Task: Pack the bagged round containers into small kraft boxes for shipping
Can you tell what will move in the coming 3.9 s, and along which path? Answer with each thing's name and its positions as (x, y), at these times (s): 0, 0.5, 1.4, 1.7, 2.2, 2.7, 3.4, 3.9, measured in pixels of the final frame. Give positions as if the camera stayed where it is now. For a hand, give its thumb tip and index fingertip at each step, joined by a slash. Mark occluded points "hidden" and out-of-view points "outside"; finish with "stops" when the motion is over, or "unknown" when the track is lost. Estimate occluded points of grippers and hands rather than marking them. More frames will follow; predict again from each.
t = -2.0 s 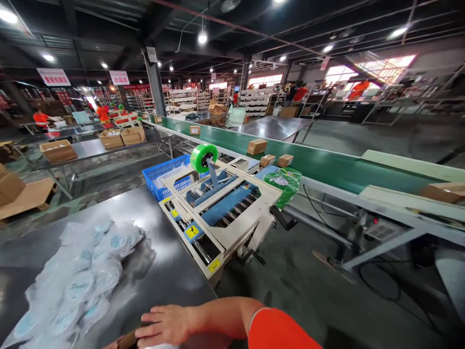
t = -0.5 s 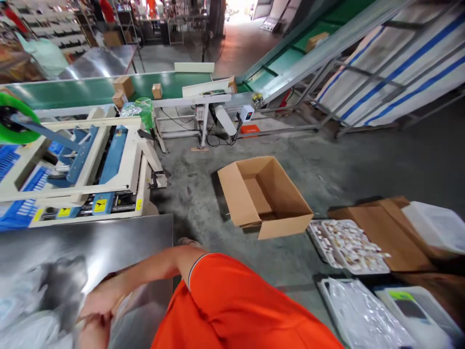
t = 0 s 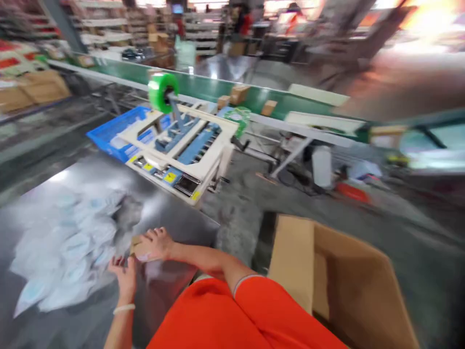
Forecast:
small kraft box: (138, 249) (137, 272) (148, 258) (149, 248) (148, 251) (148, 254) (148, 254) (154, 252)
left hand: (131, 255)/(116, 258) (142, 280)/(117, 277) (154, 253)/(136, 253) (155, 252)/(145, 254) (157, 255)/(153, 248) (157, 256)/(159, 250) (144, 257)/(140, 251) (158, 257)/(138, 257)
right hand: (143, 261)/(143, 241) (109, 244)/(109, 237) (156, 249)/(150, 257) unknown

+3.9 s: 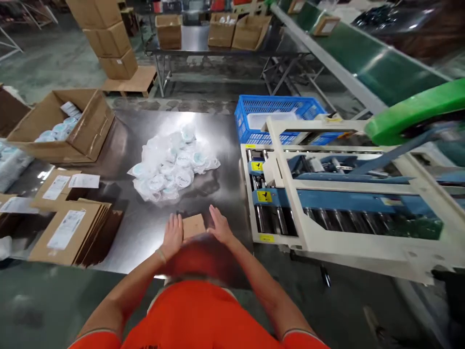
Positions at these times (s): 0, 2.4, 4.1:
small kraft box: hidden (143, 232) (210, 235)
left hand: (192, 234)/(183, 217) (88, 225)/(94, 222) (216, 219)/(216, 210)
right hand: (208, 225)/(208, 211) (146, 234)/(147, 230) (206, 239)/(201, 237)

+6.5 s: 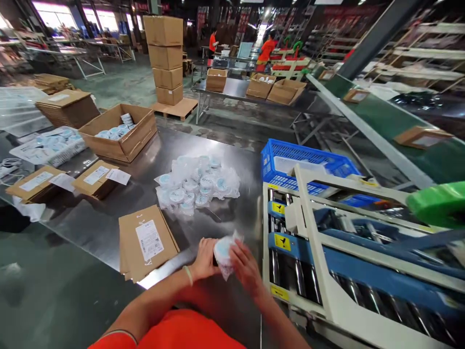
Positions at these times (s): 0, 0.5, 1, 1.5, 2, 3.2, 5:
small kraft box: (216, 262) (218, 253) (219, 256) (215, 252) (216, 258) hidden hidden
small kraft box: (148, 240) (148, 240) (148, 240) (148, 240) (148, 240) (147, 238) (229, 271)
bagged round container: (226, 253) (223, 256) (220, 258) (216, 252) hidden hidden hidden
left hand: (222, 269)/(221, 245) (222, 267)/(219, 259) (220, 267)/(221, 264) (216, 255)/(212, 246) (212, 271)/(209, 243) (166, 239)/(166, 227) (237, 250)/(238, 243)

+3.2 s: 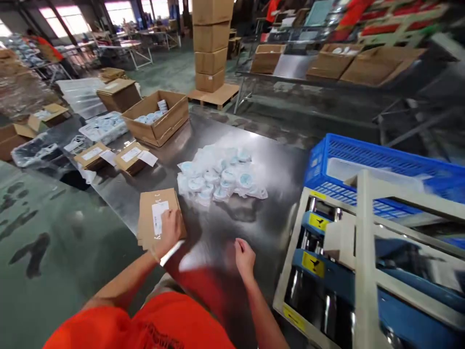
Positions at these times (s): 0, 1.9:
small kraft box: (160, 217) (232, 273)
left hand: (177, 222)/(179, 212) (247, 254)/(251, 247)
right hand: (235, 242)/(232, 242) (223, 262)/(215, 259)

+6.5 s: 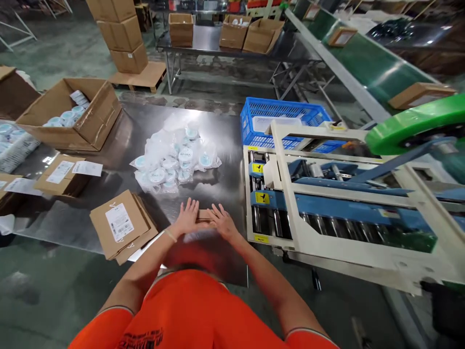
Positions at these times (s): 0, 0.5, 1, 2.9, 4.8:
small kraft box: (204, 217) (231, 187) hidden hidden hidden
small kraft box: (119, 222) (119, 222) (119, 222) (209, 235) (194, 217)
left hand: (202, 220)/(201, 206) (233, 192)/(224, 184) unknown
right hand: (211, 222)/(206, 212) (227, 225)/(230, 216) (229, 226)/(230, 218) (196, 239)/(192, 237) unknown

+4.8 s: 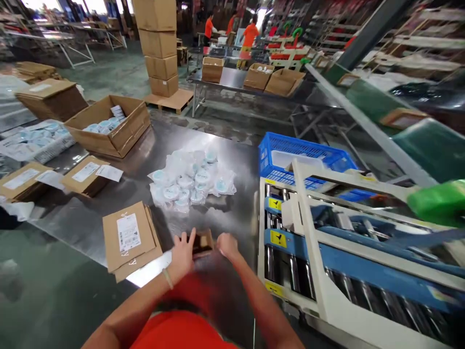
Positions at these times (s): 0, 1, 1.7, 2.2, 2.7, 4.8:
small kraft box: (128, 234) (128, 234) (128, 234) (128, 234) (128, 234) (119, 223)
left hand: (195, 255)/(193, 231) (209, 257)/(205, 232) (208, 256)/(206, 247) (193, 252)/(195, 231) (196, 231)/(196, 231) (110, 232)/(105, 225)

